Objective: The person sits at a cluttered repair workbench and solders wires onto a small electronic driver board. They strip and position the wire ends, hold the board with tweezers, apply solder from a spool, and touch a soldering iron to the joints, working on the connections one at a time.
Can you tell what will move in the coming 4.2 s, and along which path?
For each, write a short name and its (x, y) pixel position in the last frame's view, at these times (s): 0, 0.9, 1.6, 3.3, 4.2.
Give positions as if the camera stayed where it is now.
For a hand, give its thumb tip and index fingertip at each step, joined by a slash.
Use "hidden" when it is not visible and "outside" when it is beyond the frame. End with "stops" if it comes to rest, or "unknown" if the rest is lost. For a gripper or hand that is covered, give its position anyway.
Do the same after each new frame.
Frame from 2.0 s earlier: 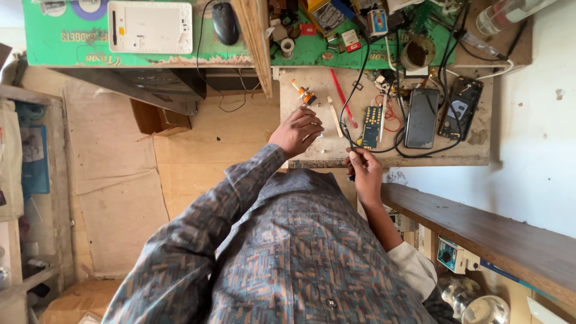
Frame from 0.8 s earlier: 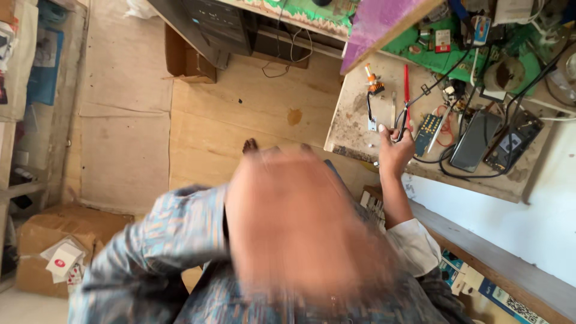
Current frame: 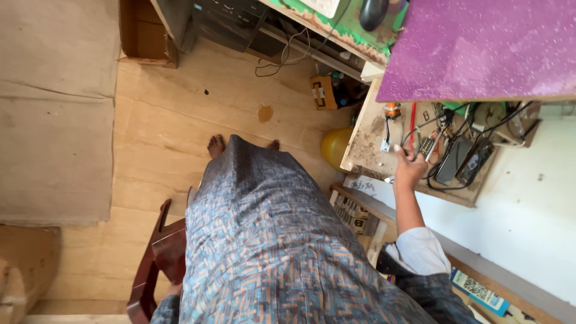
short black cable with plug and stripped wires: (411, 149) (411, 145) (405, 175) hidden (329, 188)
dark red plastic chair: (164, 257) (198, 225) hidden hidden hidden
left hand: (193, 262)/(180, 263) (188, 233)/(159, 228) (217, 193)/(214, 180) (339, 175)/(338, 170) (337, 189)/(338, 184)
right hand: (395, 133)/(410, 146) (386, 137)/(402, 143) (428, 164)/(414, 165) (313, 151)/(309, 151) (398, 112)/(414, 102)

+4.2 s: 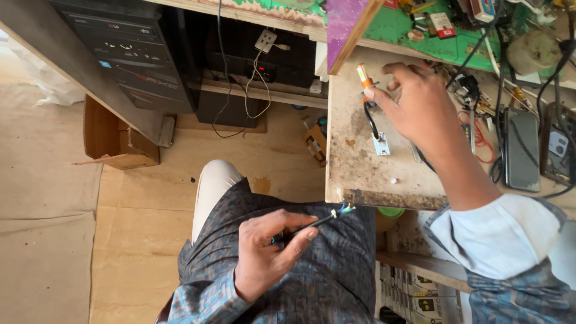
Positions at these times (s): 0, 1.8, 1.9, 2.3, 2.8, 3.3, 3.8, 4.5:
short black cable with plug and stripped wires: (299, 230) (308, 190) (311, 188) (330, 179) (350, 166) (357, 165) (356, 166) (354, 169)
metal tweezers: (472, 128) (472, 128) (472, 128) (474, 134) (467, 136) (476, 135) (441, 137) (383, 141)
orange LED bulb with wired driver board: (370, 99) (370, 99) (370, 99) (370, 99) (370, 99) (370, 99) (383, 94) (384, 94)
left hand: (314, 229)/(311, 220) (316, 192)/(315, 179) (317, 188)/(318, 179) (340, 182)/(337, 173) (359, 169)/(358, 161) (365, 168)/(361, 163) (363, 170)/(362, 163) (361, 174)/(359, 167)

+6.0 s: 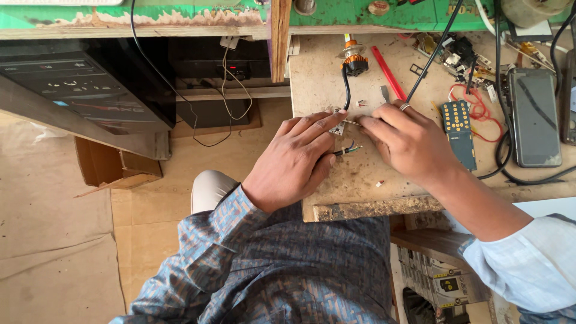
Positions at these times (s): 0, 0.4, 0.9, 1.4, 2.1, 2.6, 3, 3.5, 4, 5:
short black cable with plug and stripped wires: (337, 154) (336, 154) (335, 154) (335, 157) (334, 155) (335, 156) (335, 156) (334, 154) (333, 154) (303, 170)
left hand: (329, 162)/(330, 148) (330, 161)/(326, 152) (329, 162)/(325, 153) (330, 161)/(325, 155) (327, 162)/(323, 155) (328, 162)/(326, 153) (329, 161)/(328, 153) (328, 160)/(326, 154) (329, 159)/(328, 151) (310, 171)/(307, 167)
right hand: (371, 132)/(363, 122) (367, 127)/(371, 124) (360, 127)/(364, 119) (373, 119)/(378, 113) (440, 108)/(447, 99) (397, 244)/(396, 245) (366, 236)/(391, 245) (367, 245)/(378, 254) (377, 246)/(378, 242) (405, 164)/(411, 161)

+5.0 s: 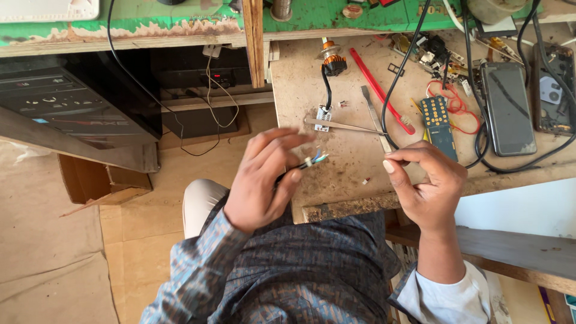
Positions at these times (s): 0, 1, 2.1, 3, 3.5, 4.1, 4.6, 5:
short black cable with plug and stripped wires: (290, 171) (227, 236) (252, 232) (250, 226) (260, 223) (235, 213) (241, 210) (269, 222)
spool of solder wire: (281, 9) (297, 5) (284, 220) (287, 216) (295, 218) (306, 107) (303, 100) (299, 100)
left hand: (297, 171)/(294, 168) (246, 231)/(242, 227) (289, 237)/(285, 211) (288, 233)/(281, 206) (296, 233)/(294, 208) (230, 215)/(252, 198) (239, 214)/(259, 199) (268, 230)/(284, 232)
right hand: (389, 158)/(395, 155) outside (298, 237)/(306, 203) (312, 249)/(320, 209) (300, 233)/(299, 198) (311, 115)/(305, 92) (302, 110)/(304, 84) (298, 228)/(290, 205)

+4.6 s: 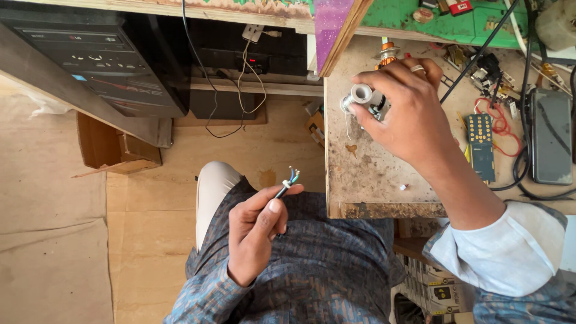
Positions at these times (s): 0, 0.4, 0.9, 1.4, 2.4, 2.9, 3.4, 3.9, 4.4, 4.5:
short black cable with plug and stripped wires: (276, 198) (310, 214) (343, 225) (387, 210) (385, 213) (384, 218) (403, 217) (294, 247) (314, 255) (307, 240)
left hand: (275, 201)/(294, 189) (313, 221)/(324, 225) (332, 224)/(359, 219) (304, 60)/(321, 36) (280, 72)/(261, 31) (292, 94)/(291, 90) (278, 198)/(270, 155) (296, 249)/(299, 224) (283, 231)/(292, 216) (289, 241)/(302, 226)
right hand: (352, 108)/(360, 82) (336, 224)/(331, 200) (320, 247)/(323, 232) (365, 229)/(360, 217) (353, 232)/(351, 221) (350, 233)/(350, 223) (390, 238)/(377, 228) (307, 257)/(307, 257) (315, 277)/(309, 273) (307, 262)/(307, 258)

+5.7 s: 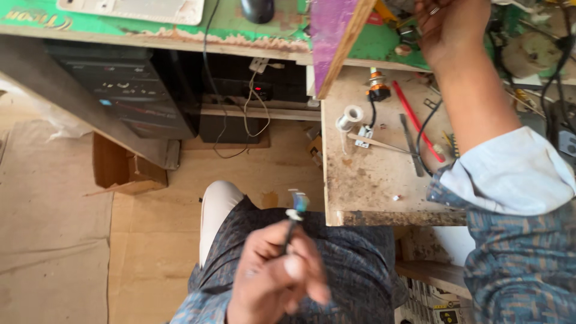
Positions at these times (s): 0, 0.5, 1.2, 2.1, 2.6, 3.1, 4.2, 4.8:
short black cable with plug and stripped wires: (287, 240) (289, 249) (293, 262) (312, 200) (320, 191) (322, 182) (312, 196) (312, 195)
yellow and blue soldering iron: hidden hidden hidden (469, 251) (444, 229) (414, 216) (397, 214) (396, 213)

